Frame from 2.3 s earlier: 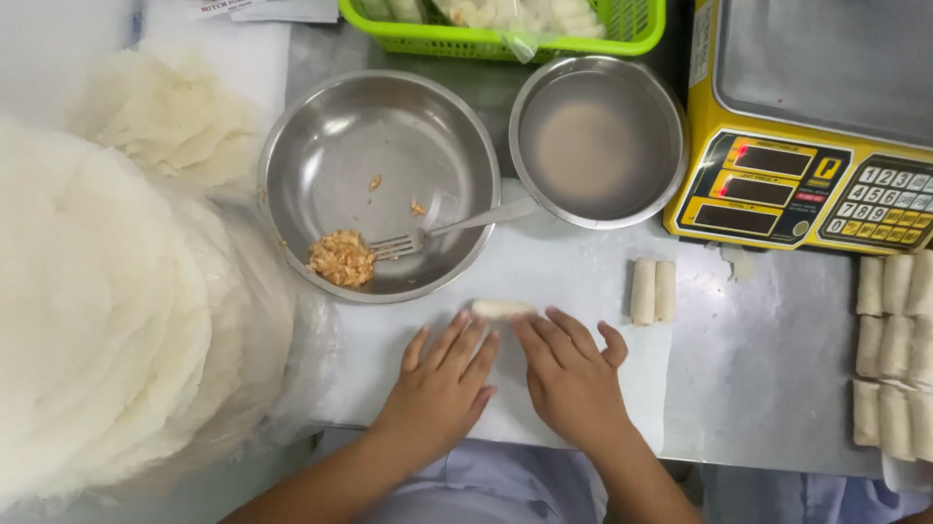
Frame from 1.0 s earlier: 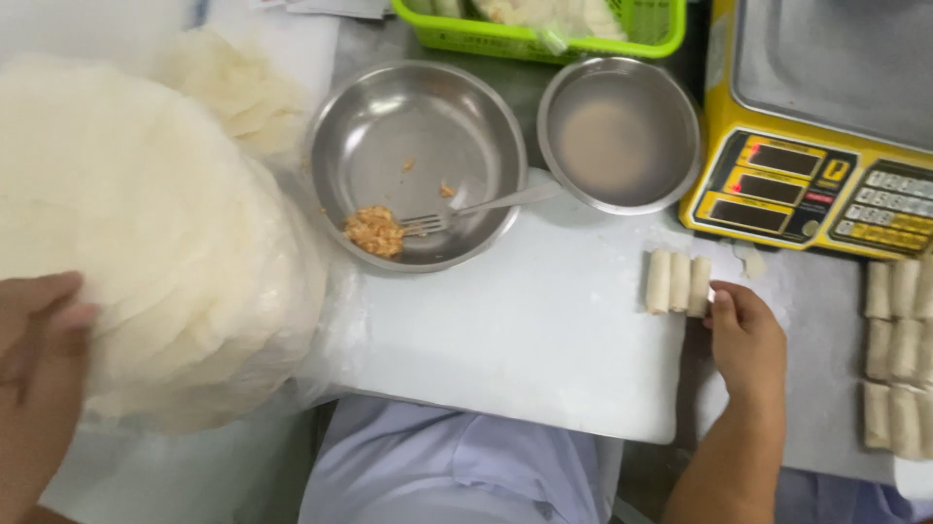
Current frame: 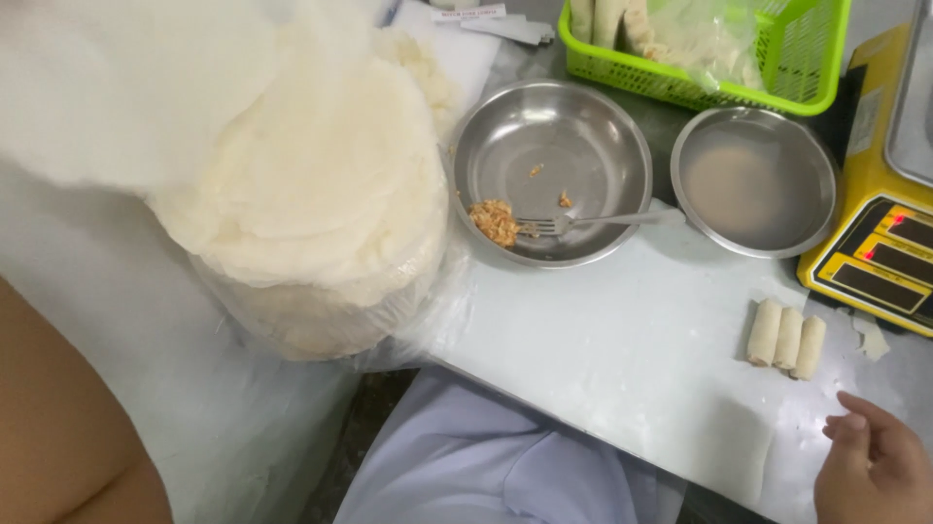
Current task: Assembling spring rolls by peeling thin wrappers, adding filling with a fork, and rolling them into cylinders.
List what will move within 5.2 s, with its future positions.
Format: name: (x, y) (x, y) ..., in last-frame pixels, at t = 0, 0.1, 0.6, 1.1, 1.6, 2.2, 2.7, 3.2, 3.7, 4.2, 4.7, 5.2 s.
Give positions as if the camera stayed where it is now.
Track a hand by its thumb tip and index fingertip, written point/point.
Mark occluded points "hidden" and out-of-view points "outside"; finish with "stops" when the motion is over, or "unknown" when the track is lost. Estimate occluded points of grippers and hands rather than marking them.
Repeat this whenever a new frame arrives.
thin spring roll wrapper: (146, 80) (201, 164) (639, 441) (667, 382) (603, 359) (633, 409) (619, 387) (607, 360) stops
metal fork: (590, 221) (590, 221) (590, 221) (590, 221) (590, 221) (590, 221) (590, 221) (590, 221) (590, 221) (590, 221) (583, 217) (589, 192)
left hand: outside/(45, 7) (154, 129)/(195, 85) (614, 415)/(640, 411) (633, 386)/(634, 404) (580, 424)/(577, 426) (643, 477)/(681, 485) (593, 335)/(594, 330) (587, 416)/(607, 410) (597, 407)/(605, 328) (589, 387)/(582, 316) (554, 343)/(547, 286) (546, 326)/(531, 276)
right hand: (859, 420)/(842, 398) (818, 414)/(814, 394) (641, 469)/(646, 422) (753, 453)/(730, 436) (631, 470)/(617, 458) (669, 494)/(675, 474) (668, 355)/(668, 321) (729, 252)/(746, 226) (703, 277)/(710, 239) (581, 321)/(584, 282) (602, 240)/(605, 212) (596, 196)/(565, 201)

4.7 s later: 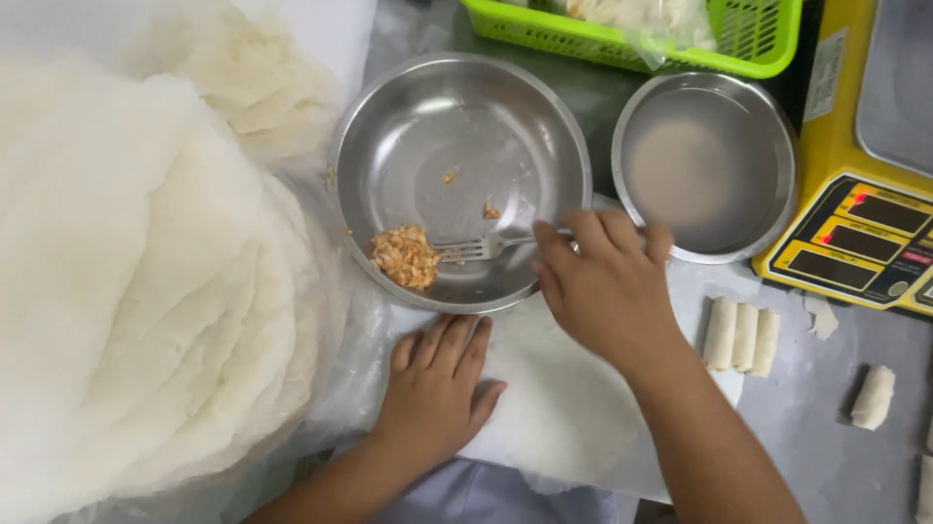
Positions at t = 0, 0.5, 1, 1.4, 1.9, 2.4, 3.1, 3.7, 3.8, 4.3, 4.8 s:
metal fork: (518, 242) (524, 225) (538, 284) (622, 451) (632, 469) (621, 453) (674, 418) (486, 219) stops
portion of orange filling: hidden hidden (455, 307) (559, 456) (556, 454) (561, 450) (553, 444) stops
left hand: (502, 384)/(485, 322) (490, 368)/(465, 313) (490, 365)/(462, 323) (521, 467)/(527, 476) (519, 461)/(519, 480) (521, 459)/(519, 477) (514, 471)/(517, 486) (6, 127)/(100, 163) outside/(140, 24) (214, 17)/(229, 32) outside/(229, 34)
right hand: (543, 262)/(543, 229) (529, 215)/(493, 224) (559, 288)/(527, 290) (613, 449)/(635, 462) (620, 461)/(649, 490) (610, 453)/(636, 468) (674, 425)/(678, 417) (488, 180)/(489, 147) (370, 99)/(366, 91) (273, 19)/(248, 10) outside

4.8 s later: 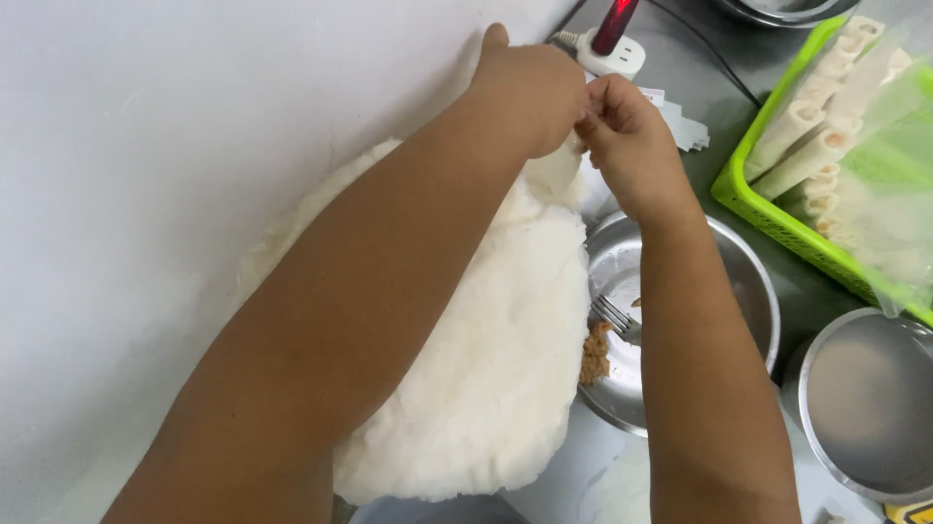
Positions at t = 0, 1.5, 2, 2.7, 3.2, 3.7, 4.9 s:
thin spring roll wrapper: (624, 492) (624, 492) (624, 492) (624, 492) (651, 489) (654, 470) (640, 470)
small wrapper scrap: hidden (622, 136) (675, 184) outside hidden hidden hidden
left hand: (548, 114)/(550, 141) (587, 136)/(575, 153) (572, 144)/(551, 128) outside outside outside outside
right hand: (571, 105)/(578, 113) (647, 122)/(628, 126) (691, 166)/(668, 174) outside outside outside outside

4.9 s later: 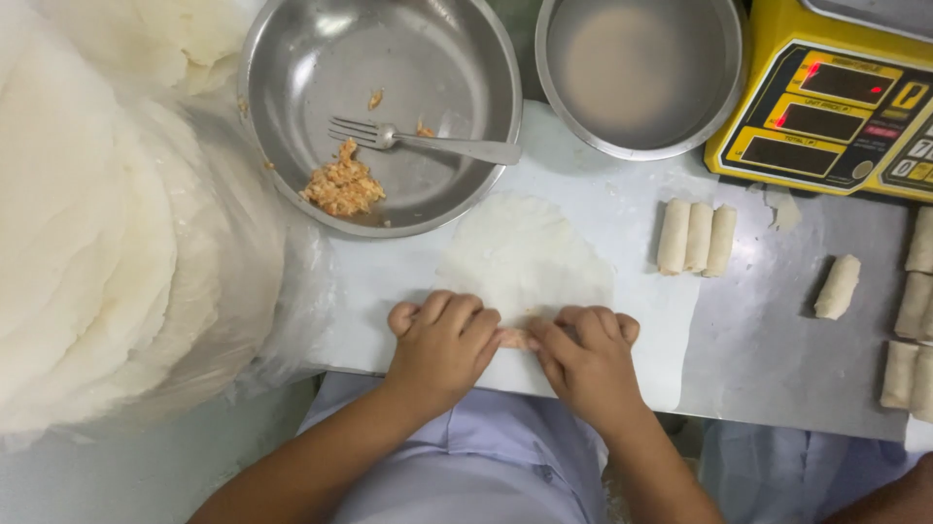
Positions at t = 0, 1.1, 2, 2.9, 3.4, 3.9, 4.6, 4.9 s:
left hand: (499, 333)/(492, 325) (468, 342)/(488, 331) (507, 347)/(516, 350) (507, 342)/(512, 336) (502, 339)/(516, 337) (505, 339)/(522, 326) (503, 356)/(523, 324) (499, 358)/(519, 329)
right hand: (538, 343)/(534, 329) (580, 371)/(575, 358) (543, 363)/(524, 353) (564, 251)/(572, 195) (552, 231)/(539, 184) (609, 162)/(612, 110) (549, 254)/(538, 204) (578, 311)/(570, 273)

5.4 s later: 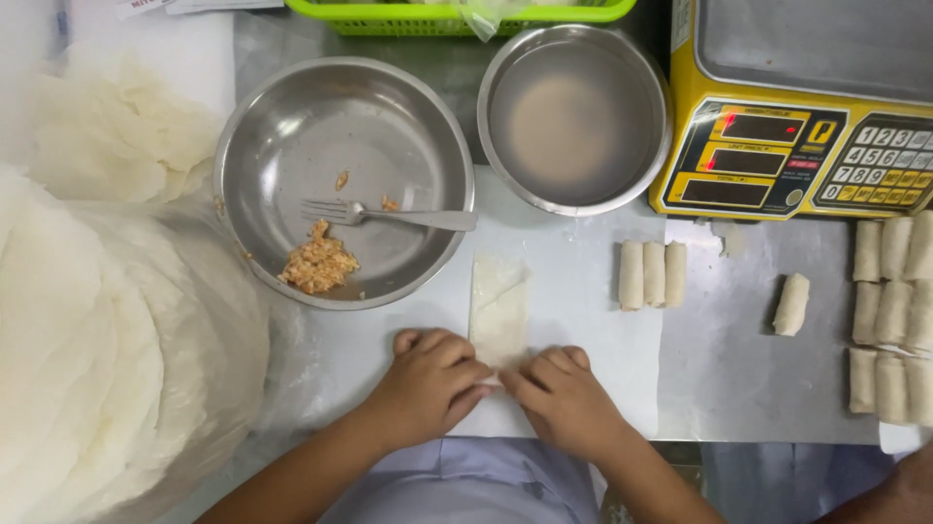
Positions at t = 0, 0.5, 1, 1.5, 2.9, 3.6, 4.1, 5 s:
thin spring roll wrapper: (499, 320) (499, 312) (500, 299) (499, 303) (492, 271) (500, 258) (489, 338) (693, 277)
left hand: (488, 391)/(485, 380) (484, 364)/(491, 348) (485, 347)/(492, 339) (483, 327)/(491, 309) (499, 336)/(494, 282) (498, 312)/(491, 252) (474, 374)/(473, 334) (446, 384)/(450, 358)
right hand: (519, 391)/(504, 374) (511, 369)/(505, 346) (519, 338)/(509, 331) (518, 330)/(515, 327) (533, 289)/(505, 270) (536, 288)/(508, 234) (493, 353)/(492, 306) (716, 281)/(710, 265)

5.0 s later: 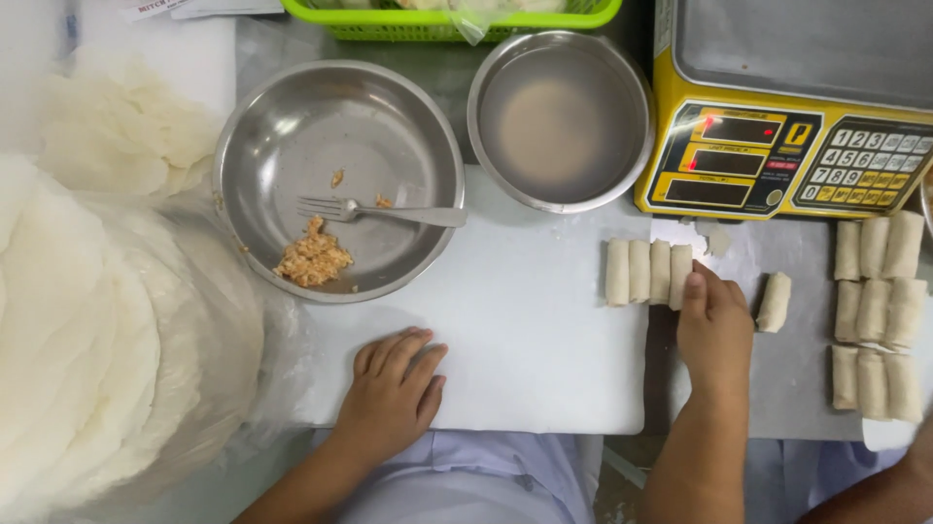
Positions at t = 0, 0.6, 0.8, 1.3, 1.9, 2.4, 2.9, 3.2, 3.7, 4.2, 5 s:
spring roll: (639, 271) (639, 271) (639, 271) (637, 260) (472, 476) (472, 515) outside outside outside (474, 517) (669, 284)
left hand: (438, 376)/(442, 350) (74, 474)/(66, 478) (92, 420)/outside (287, 512)/(279, 483) (461, 496)/(481, 491) outside/(486, 523) outside outside outside outside outside/(212, 514)
right hand: (700, 276)/(696, 262) (688, 275)/(680, 261) (666, 273)/(660, 255) (630, 299)/(632, 259) (490, 495)/(492, 486) outside/(482, 519) outside/(486, 517) outside/(485, 516) outside/(486, 508) (498, 510)/(480, 504) (660, 281)/(678, 265)

